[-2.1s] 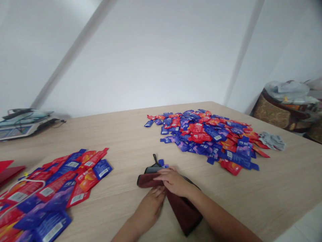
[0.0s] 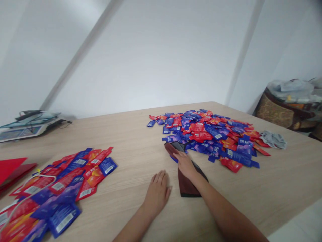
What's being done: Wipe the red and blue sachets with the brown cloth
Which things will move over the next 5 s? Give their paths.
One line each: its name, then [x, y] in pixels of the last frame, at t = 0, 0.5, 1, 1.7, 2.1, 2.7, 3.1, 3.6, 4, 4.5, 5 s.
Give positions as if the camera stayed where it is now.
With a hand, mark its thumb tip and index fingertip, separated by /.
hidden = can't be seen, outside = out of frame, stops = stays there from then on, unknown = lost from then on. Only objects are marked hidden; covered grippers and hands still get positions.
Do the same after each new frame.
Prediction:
brown cloth: [186, 175] hidden hidden [177, 189] [178, 190] [183, 179] [186, 176] [185, 176] [185, 175] [186, 172] [187, 167]
blue sachet: [175, 158] [174, 157] [173, 156] [171, 159] [171, 160] [163, 165] [154, 160] [118, 157] [112, 162] [103, 169] [103, 169]
blue sachet: [170, 139] [170, 139] [170, 139] [170, 139] [170, 139] [170, 139] [170, 139] [170, 139] [170, 139] [170, 137] [157, 142]
left hand: [170, 187]/[169, 174] [176, 167]/[172, 155] [166, 159]/[169, 160] [161, 168]/[163, 166] [161, 167]/[163, 166] [158, 167]/[161, 167] [149, 164]/[148, 158] [127, 165]/[123, 158] unknown

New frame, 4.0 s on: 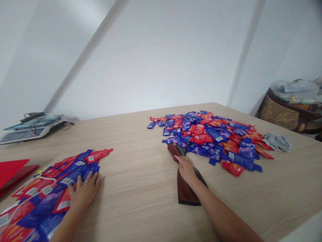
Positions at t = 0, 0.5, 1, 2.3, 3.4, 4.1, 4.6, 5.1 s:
brown cloth: [185, 179] [186, 175] [187, 170] [184, 179] [185, 178] [187, 202] [187, 191] [187, 181]
blue sachet: [111, 163] [101, 170] stops
blue sachet: [170, 141] [169, 140] [157, 145] [164, 176] [168, 178] [167, 181] [157, 170] [177, 179]
right hand: [181, 163]/[174, 156] [185, 159]/[180, 150] [189, 154]/[186, 146] [178, 163]/[170, 157] [178, 162]/[171, 156] [168, 176]/[165, 182] unknown

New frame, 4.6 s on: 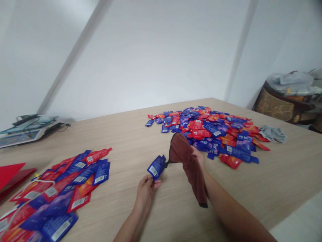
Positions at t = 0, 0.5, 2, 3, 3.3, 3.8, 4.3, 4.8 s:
brown cloth: [186, 186] [186, 176] [186, 174] [181, 189] [188, 174] [188, 174] [187, 176] [188, 170]
blue sachet: [156, 167] [176, 175] [168, 174] [168, 174] [168, 170] [108, 164] stops
left hand: [157, 175]/[156, 179] [175, 197]/[177, 185] [171, 204]/[170, 186] [173, 201]/[169, 184] [174, 196]/[173, 178] [119, 172]/[116, 165] unknown

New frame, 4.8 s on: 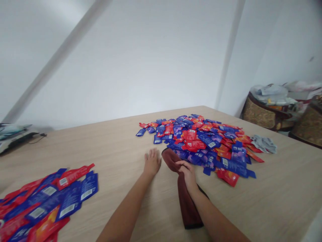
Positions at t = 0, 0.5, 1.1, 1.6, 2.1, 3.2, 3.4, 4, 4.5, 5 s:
brown cloth: [184, 192] [184, 188] [175, 216] [176, 215] [171, 200] [169, 208] [165, 189] [164, 190] [172, 211] [168, 211]
blue sachet: [158, 139] [157, 140] [156, 179] [156, 178] [153, 196] [147, 189] [146, 187] [145, 189] [147, 185] [152, 202]
left hand: [160, 158]/[157, 151] [161, 150]/[160, 145] [160, 222]/[159, 202] [162, 220]/[158, 200] [160, 218]/[158, 201] [161, 213]/[157, 194] [161, 214]/[157, 193] [160, 213]/[157, 193] [144, 208]/[149, 205] [152, 201]/[154, 189]
right hand: [182, 168]/[176, 165] [179, 167]/[174, 163] [156, 200]/[144, 195] [159, 192]/[149, 190] [159, 184]/[149, 184] [155, 191]/[145, 194] [154, 177]/[145, 177] [152, 181]/[144, 179] [159, 192]/[154, 199] [161, 190]/[149, 186]

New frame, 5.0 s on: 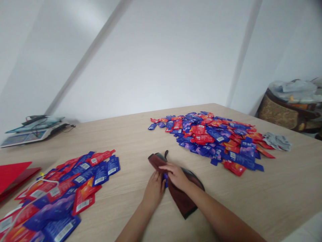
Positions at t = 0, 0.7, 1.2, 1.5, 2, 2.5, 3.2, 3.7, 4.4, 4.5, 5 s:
brown cloth: [178, 188] [179, 189] [189, 195] [186, 182] [185, 182] [185, 183] [193, 179] [194, 178] [192, 171] [188, 180] [184, 180]
blue sachet: [165, 177] [162, 179] [161, 169] [163, 174] [160, 169] [116, 166] [106, 173] [114, 169] stops
blue sachet: hidden hidden hidden hidden hidden hidden [191, 146] [192, 146] [165, 162] [166, 173] [166, 171]
left hand: [164, 180]/[165, 171] [163, 184]/[153, 165] [167, 187]/[159, 166] [166, 186]/[159, 167] [171, 187]/[168, 171] [129, 172]/[127, 165] [130, 169]/[129, 163] [188, 149]/[189, 142] [164, 177]/[171, 173] [164, 183]/[172, 178] [165, 182]/[173, 177]
right hand: [171, 171]/[162, 167] [167, 176]/[158, 176] [176, 175]/[171, 181] [179, 166]/[169, 161] [175, 168]/[168, 160] [176, 169]/[168, 162] [183, 164]/[174, 162] [189, 167]/[186, 171] [188, 162]/[181, 161] [183, 166]/[173, 162] [171, 166]/[163, 161]

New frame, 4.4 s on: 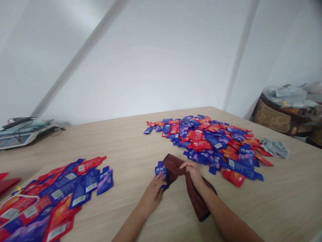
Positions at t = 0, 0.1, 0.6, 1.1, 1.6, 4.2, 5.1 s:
brown cloth: [190, 183] [185, 194] [181, 193] [181, 201] [182, 204] [183, 212] [181, 208]
blue sachet: [161, 172] [162, 186] [162, 184] [164, 186] [163, 187] [160, 176] [156, 173]
left hand: [160, 189]/[168, 185] [160, 196]/[169, 190] [160, 195]/[169, 189] [160, 196]/[169, 191] [160, 194]/[165, 190] [163, 191]/[164, 192] [160, 202]/[167, 193]
right hand: [185, 172]/[178, 170] [180, 177]/[170, 172] [167, 176]/[158, 171] [166, 185]/[157, 181] [167, 187]/[159, 183] [169, 190]/[157, 189] [169, 192]/[157, 182]

